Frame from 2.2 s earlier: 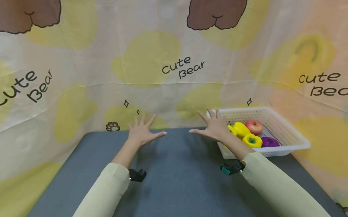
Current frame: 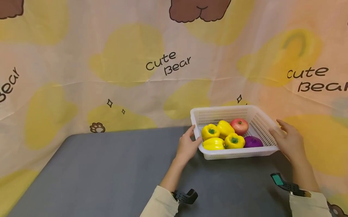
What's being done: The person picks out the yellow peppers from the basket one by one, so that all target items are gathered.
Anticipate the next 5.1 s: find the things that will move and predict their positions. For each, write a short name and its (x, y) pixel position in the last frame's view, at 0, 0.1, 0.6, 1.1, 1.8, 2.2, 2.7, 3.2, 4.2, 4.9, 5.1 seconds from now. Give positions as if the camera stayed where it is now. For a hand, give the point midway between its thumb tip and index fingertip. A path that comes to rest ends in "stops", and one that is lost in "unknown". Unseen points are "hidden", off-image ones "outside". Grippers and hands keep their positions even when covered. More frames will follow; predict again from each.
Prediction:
white plastic basket: (237, 132) (232, 132) (212, 132) (191, 133) (174, 133) (161, 133) (156, 134) stops
yellow bell pepper: (214, 145) (209, 145) (188, 146) (168, 146) (151, 148) (138, 148) (133, 148) stops
yellow bell pepper: (234, 142) (230, 142) (209, 142) (186, 143) (168, 142) (154, 143) (148, 143) (147, 142) (146, 141) (144, 140) (143, 140)
left hand: (195, 131) (191, 130) (170, 132) (149, 134) (131, 136) (118, 134) (112, 134) stops
right hand: (273, 124) (270, 125) (251, 127) (229, 127) (212, 125) (200, 128) (194, 130) (194, 130) (195, 129) (192, 128) (193, 127)

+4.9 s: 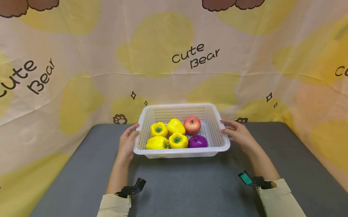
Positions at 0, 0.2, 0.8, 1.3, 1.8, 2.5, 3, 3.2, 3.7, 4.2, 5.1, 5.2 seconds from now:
yellow bell pepper: (157, 144) (157, 144) (158, 143) (158, 143) (159, 143) (164, 142) (166, 142) (166, 141) (166, 137) (164, 130) (137, 120) (133, 121)
left hand: (136, 128) (136, 127) (135, 125) (149, 127) (161, 138) (164, 140) (165, 139) (165, 137) (165, 133) (163, 125) (132, 116) (128, 115)

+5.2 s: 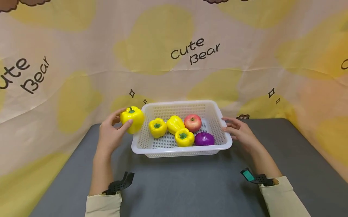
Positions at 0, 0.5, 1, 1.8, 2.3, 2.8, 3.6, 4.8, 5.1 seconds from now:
yellow bell pepper: (132, 120) (113, 124) (115, 131) (115, 134) (115, 131) (118, 125) (124, 123) stops
left hand: (127, 114) (105, 120) (108, 127) (111, 128) (112, 126) (115, 121) (121, 118) (142, 103) (151, 99)

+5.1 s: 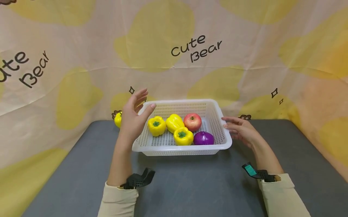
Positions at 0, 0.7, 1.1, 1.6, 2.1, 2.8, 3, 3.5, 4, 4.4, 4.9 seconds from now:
yellow bell pepper: (183, 137) (183, 137) (183, 137) (184, 137) (184, 137) (183, 134) (182, 132) (166, 121) (151, 114) (141, 113) (131, 116)
left hand: (149, 96) (175, 112) (184, 122) (187, 132) (185, 135) (184, 131) (183, 128) (167, 116) (150, 110) (140, 108) (130, 111)

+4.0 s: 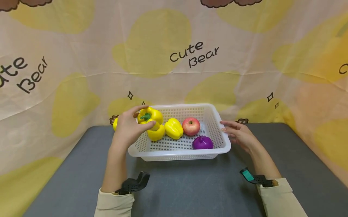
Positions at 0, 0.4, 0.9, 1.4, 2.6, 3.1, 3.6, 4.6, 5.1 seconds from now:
yellow bell pepper: (150, 118) (140, 117) (130, 121) (128, 123) (130, 121) (126, 119) (121, 117) (111, 116) (105, 119)
left hand: (149, 114) (140, 113) (129, 116) (126, 116) (130, 119) (126, 116) (120, 113) (110, 113) (104, 115)

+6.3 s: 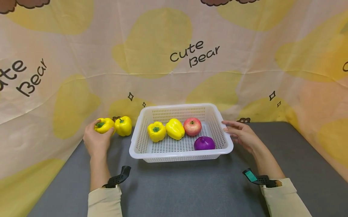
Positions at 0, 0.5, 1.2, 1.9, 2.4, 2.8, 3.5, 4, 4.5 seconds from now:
yellow bell pepper: (105, 127) (107, 131) (110, 135) (112, 134) (112, 133) (114, 130) (114, 129) (116, 129) hidden
left hand: (103, 124) (105, 128) (107, 133) (110, 130) (111, 130) (114, 127) (115, 124) (118, 114) (126, 109)

